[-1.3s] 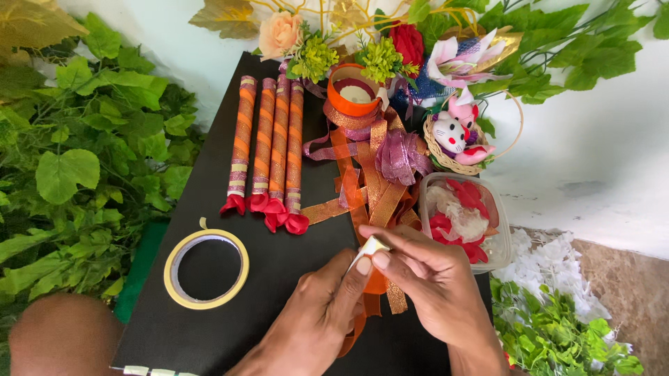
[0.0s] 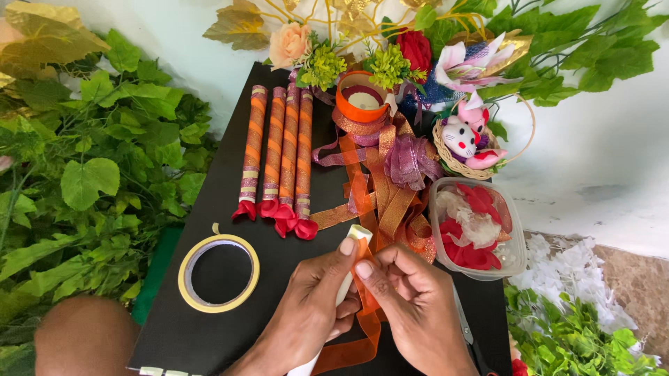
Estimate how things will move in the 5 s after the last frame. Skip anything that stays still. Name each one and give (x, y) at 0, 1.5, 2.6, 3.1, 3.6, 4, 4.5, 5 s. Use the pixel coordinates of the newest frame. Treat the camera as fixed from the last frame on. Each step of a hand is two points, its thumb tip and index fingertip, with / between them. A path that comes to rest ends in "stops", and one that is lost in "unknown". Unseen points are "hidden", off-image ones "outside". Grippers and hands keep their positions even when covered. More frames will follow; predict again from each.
sheer orange ribbon: (369, 311) (378, 310) (379, 305) (377, 306) (385, 302) (381, 301) (380, 300) (379, 296)
left hand: (355, 240)/(346, 287) (351, 236)/(364, 301) (345, 235)/(350, 294) (348, 232)/(345, 296) (361, 251)/(363, 296) (356, 240)/(353, 291) (351, 237)/(350, 295) (351, 238)/(356, 297)
right hand: (362, 269)/(372, 289) (359, 266)/(355, 276) (359, 263)/(361, 276) (361, 265)/(348, 239) (368, 259)/(355, 251) (366, 259)/(371, 274) (364, 258)/(374, 278) (364, 260)/(348, 265)

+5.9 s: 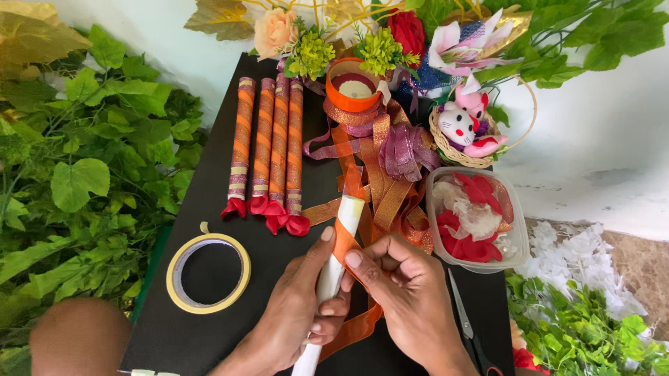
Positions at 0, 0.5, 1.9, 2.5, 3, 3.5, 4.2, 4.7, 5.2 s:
white paper tube: (327, 284) (329, 286) (328, 280) (329, 280) (338, 274) (331, 272) (329, 276) (338, 276) (333, 268)
sheer orange ribbon: (358, 274) (354, 271) (349, 259) (344, 259) (351, 246) (343, 252) (342, 252) (349, 252) (343, 248)
right hand: (349, 259)/(356, 279) (351, 263)/(351, 254) (350, 256)/(352, 275) (348, 262)/(339, 243) (347, 253)/(339, 248) (346, 255)/(349, 276) (346, 259)/(349, 274) (354, 260)/(340, 245) (348, 256)/(350, 270)

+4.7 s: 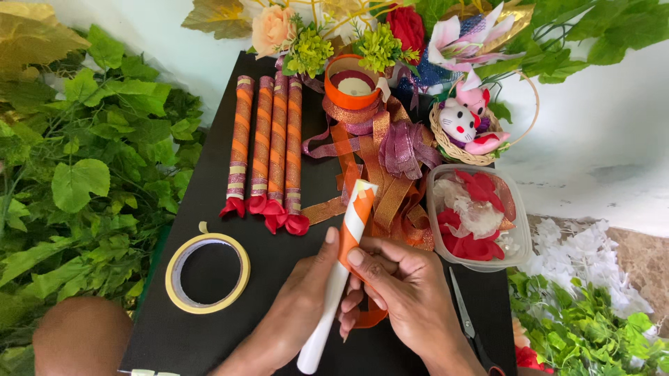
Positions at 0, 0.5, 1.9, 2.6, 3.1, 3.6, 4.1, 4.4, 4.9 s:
white paper tube: (338, 275) (333, 267) (345, 264) (334, 262) (334, 267) (344, 263) (338, 252) (337, 255) (339, 261)
left hand: (333, 230)/(354, 289) (334, 229)/(337, 281) (343, 237)/(354, 293) (331, 224)/(335, 284) (334, 225)/(333, 287) (342, 236)/(358, 290) (335, 227)/(338, 279) (333, 228)/(340, 279) (337, 230)/(345, 294)
right hand: (354, 258)/(339, 243) (348, 255)/(350, 269) (354, 258)/(344, 250) (348, 258)/(350, 273) (349, 261)/(351, 272) (357, 260)/(343, 253) (348, 259)/(348, 271) (346, 261)/(353, 276) (346, 267)/(334, 266)

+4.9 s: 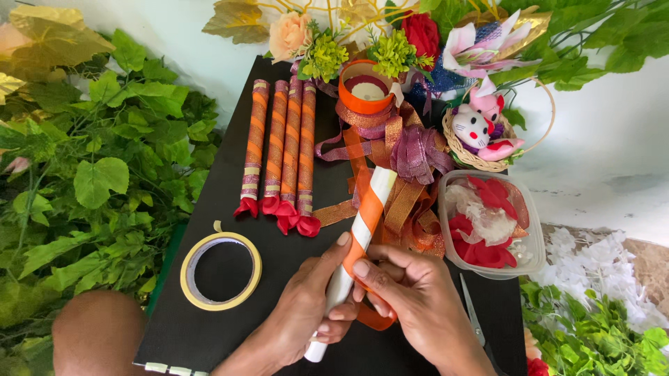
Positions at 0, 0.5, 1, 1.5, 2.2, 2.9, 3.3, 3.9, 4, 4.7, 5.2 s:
white paper tube: (349, 263) (360, 252) (352, 253) (348, 250) (363, 250) (351, 237) (355, 239) (360, 242) (359, 241) (356, 228) (362, 229)
sheer orange ribbon: (354, 255) (364, 245) (356, 251) (352, 251) (366, 252) (351, 249) (353, 258) (352, 262) (351, 262) (354, 250) (353, 256)
left hand: (348, 232)/(354, 296) (353, 238)/(360, 297) (345, 231)/(347, 292) (339, 228)/(349, 285) (356, 236)/(369, 306) (339, 226)/(346, 285) (343, 232)/(345, 299) (341, 238)/(340, 306) (344, 235)/(344, 305) (341, 231)/(346, 284) (343, 233)/(340, 298)
right hand: (356, 269)/(344, 268) (364, 262)/(355, 253) (362, 263)/(365, 274) (359, 265)/(360, 275) (364, 268)/(351, 255) (357, 260)/(359, 277) (358, 271)/(363, 285) (356, 277)/(342, 269) (359, 275)/(344, 265) (356, 265)/(360, 280) (359, 271)/(365, 283)

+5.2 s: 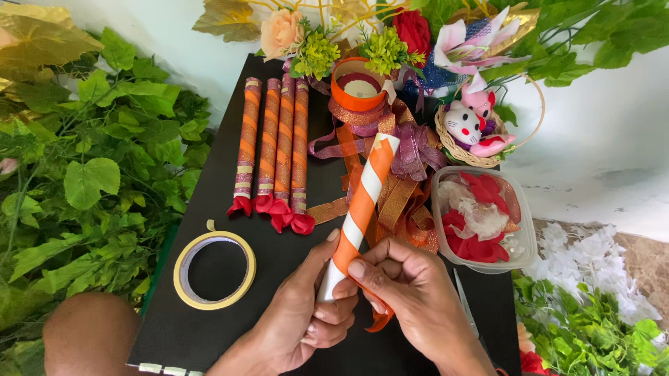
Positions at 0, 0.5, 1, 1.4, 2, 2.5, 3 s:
white paper tube: (355, 226) (365, 227) (357, 214) (352, 211) (357, 213) (339, 224) (312, 221)
sheer orange ribbon: (346, 253) (356, 251) (350, 244) (345, 246) (345, 250) (339, 233) (318, 230)
left hand: (336, 230)/(333, 294) (342, 232)/(378, 305) (334, 234)/(340, 287) (329, 231)/(337, 284) (333, 231)/(335, 289) (351, 256)/(343, 246) (335, 240)/(318, 269)
right hand: (353, 267)/(358, 279) (357, 268)/(345, 255) (356, 258)/(362, 276) (351, 261)/(357, 275) (351, 267)/(337, 255) (341, 278)/(329, 261) (343, 276)/(353, 285)

